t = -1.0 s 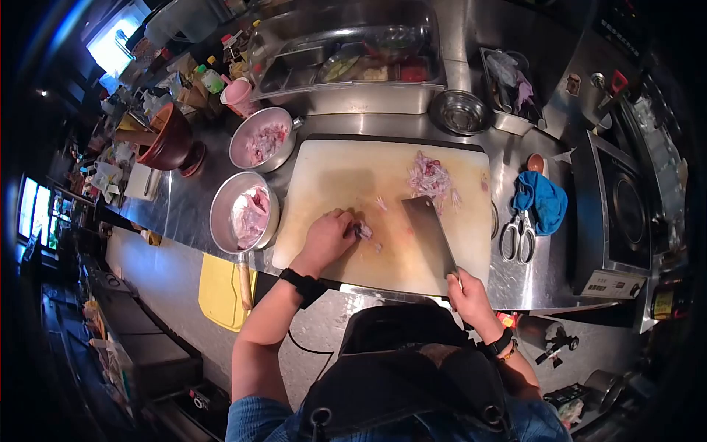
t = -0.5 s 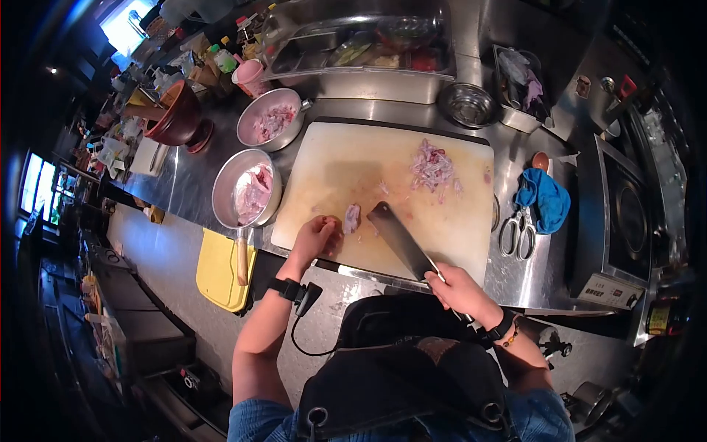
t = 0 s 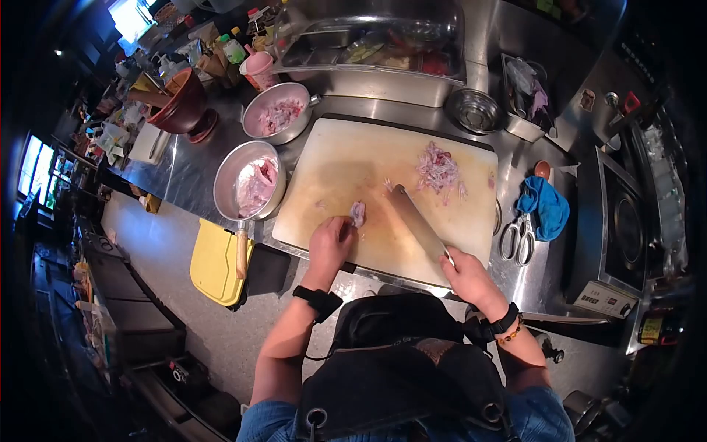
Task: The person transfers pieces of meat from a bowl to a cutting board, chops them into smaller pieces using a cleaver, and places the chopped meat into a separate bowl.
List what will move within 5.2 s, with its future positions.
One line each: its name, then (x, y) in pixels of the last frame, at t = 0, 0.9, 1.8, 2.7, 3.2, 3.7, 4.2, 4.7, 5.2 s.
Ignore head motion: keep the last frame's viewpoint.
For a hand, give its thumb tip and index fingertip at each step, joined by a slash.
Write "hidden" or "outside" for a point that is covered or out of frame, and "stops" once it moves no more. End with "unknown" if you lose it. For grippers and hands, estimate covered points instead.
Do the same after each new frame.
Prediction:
steel cleaver: (420, 225) (416, 219) (348, 216) (336, 223) (411, 221) (419, 221) (329, 216) (396, 194) (323, 188)
small piece of raw meat: (357, 213) (357, 226) (346, 235) (341, 239) (313, 222) (360, 212) (302, 244) (359, 230) (357, 230)
left hand: (352, 231)/(349, 225) (350, 219)/(348, 216) (335, 237)/(333, 239) (332, 247)/(328, 244) (303, 218)/(306, 214) (347, 219)/(347, 211) (297, 242)/(296, 237) (354, 232)/(348, 226) (349, 242)/(343, 242)
right hand: (441, 258)/(443, 257) (434, 259)/(432, 267) (382, 243)/(385, 239) (369, 244)/(376, 240) (432, 255)/(433, 264) (439, 256)/(442, 259) (360, 236)/(367, 242) (419, 235)/(418, 234) (367, 232)/(368, 222)

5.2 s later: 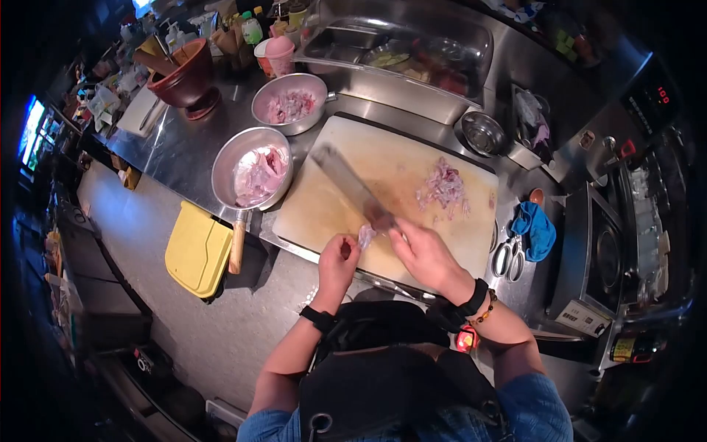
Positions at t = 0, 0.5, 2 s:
steel cleaver: (351, 188) (376, 232) (434, 234)
left hand: (357, 245)/(352, 245) (323, 226)/(321, 222) (260, 180)/(251, 169)
right hand: (393, 238)/(392, 228) (401, 261)/(404, 258) (436, 271)/(433, 278)

